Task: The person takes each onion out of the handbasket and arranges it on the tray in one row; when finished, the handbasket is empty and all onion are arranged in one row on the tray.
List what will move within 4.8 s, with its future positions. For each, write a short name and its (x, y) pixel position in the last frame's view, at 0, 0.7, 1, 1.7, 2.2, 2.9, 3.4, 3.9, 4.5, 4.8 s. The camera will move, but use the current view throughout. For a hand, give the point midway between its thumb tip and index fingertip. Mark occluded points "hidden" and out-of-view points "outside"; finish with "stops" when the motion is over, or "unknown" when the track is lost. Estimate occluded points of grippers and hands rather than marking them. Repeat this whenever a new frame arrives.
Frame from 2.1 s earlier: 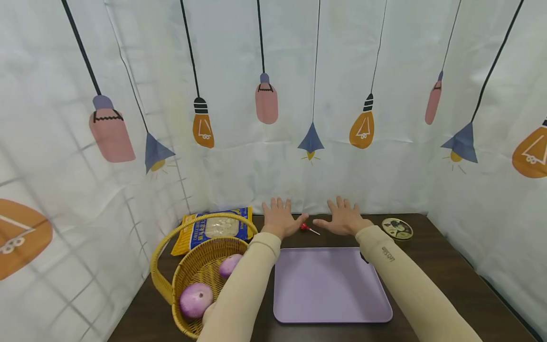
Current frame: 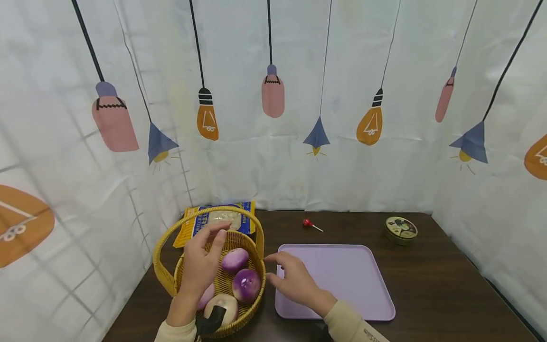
small white and purple onion: (246, 285) (246, 285) (246, 285) (245, 285) (244, 285) (242, 285) (241, 282) (241, 278) (248, 271) (255, 270)
left hand: (217, 230) (139, 243) (155, 249) (176, 272) (173, 281) (171, 281) (171, 282) (171, 282) (172, 281) (174, 273)
right hand: (257, 270) (240, 278) (239, 280) (231, 283) (230, 286) (228, 289) (227, 283) (228, 277) (236, 274) (245, 272)

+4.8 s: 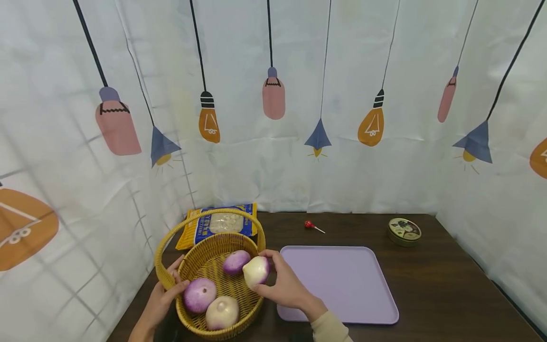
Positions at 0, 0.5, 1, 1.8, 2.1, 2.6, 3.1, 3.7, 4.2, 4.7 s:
small white and purple onion: (256, 272) (276, 267) (293, 260) (294, 266) (291, 266) stops
right hand: (246, 274) (263, 268) (284, 261) (284, 269) (282, 270) (282, 270) (282, 271) (285, 266) (284, 250) (261, 263)

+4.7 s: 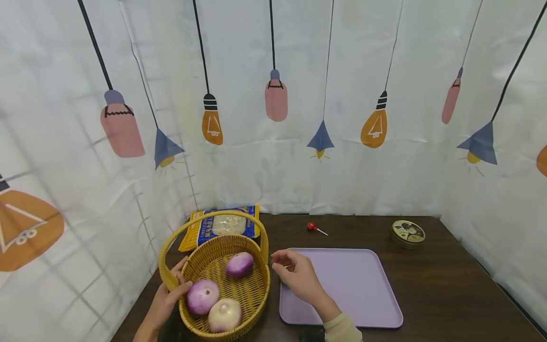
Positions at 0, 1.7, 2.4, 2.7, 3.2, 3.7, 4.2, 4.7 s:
white onion with purple base: (225, 315) (225, 315) (225, 315) (224, 312) (223, 303) (232, 294) (240, 290) (255, 282)
right hand: (264, 265) (214, 313) (210, 319) (210, 314) (210, 305) (216, 296) (228, 290) (246, 279)

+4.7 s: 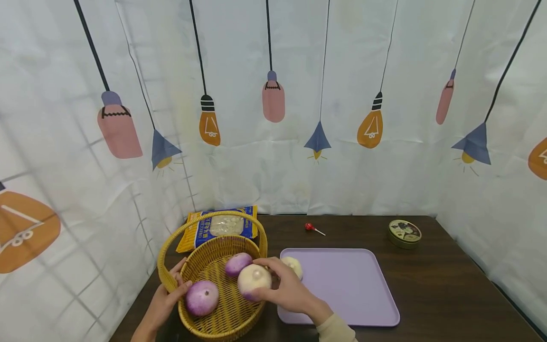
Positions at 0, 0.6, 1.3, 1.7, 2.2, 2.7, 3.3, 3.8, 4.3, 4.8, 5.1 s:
white onion with purple base: (254, 282) (283, 267) (311, 258) (320, 260) (322, 266) (320, 271) (317, 272) stops
right hand: (244, 280) (274, 266) (303, 258) (313, 259) (315, 266) (315, 271) (311, 273) (310, 273) (313, 271) (307, 258) (288, 263)

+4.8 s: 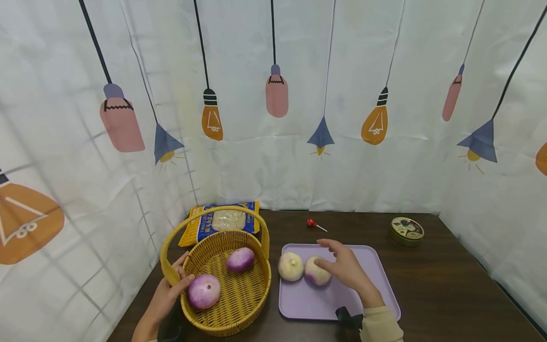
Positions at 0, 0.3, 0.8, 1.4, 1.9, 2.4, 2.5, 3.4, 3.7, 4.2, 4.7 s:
large purple onion: (203, 292) (203, 292) (203, 292) (203, 292) (203, 292) (203, 292) (203, 292) (204, 292) (204, 295) (205, 303) (217, 298)
right hand: (309, 255) (290, 259) (255, 277) (229, 289) (216, 283) (206, 287) (206, 287) (195, 289) (192, 298) (191, 305) (200, 302)

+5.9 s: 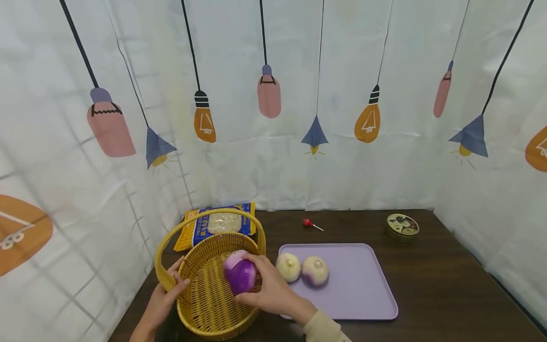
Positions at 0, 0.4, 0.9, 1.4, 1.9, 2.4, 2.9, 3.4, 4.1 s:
large purple onion: (242, 276) (261, 272) (280, 272) (304, 264) (323, 258) (338, 258) (346, 262) (347, 268) (344, 268)
right hand: (230, 278) (249, 273) (270, 273) (295, 265) (317, 259) (331, 259) (339, 263) (341, 270) (339, 271)

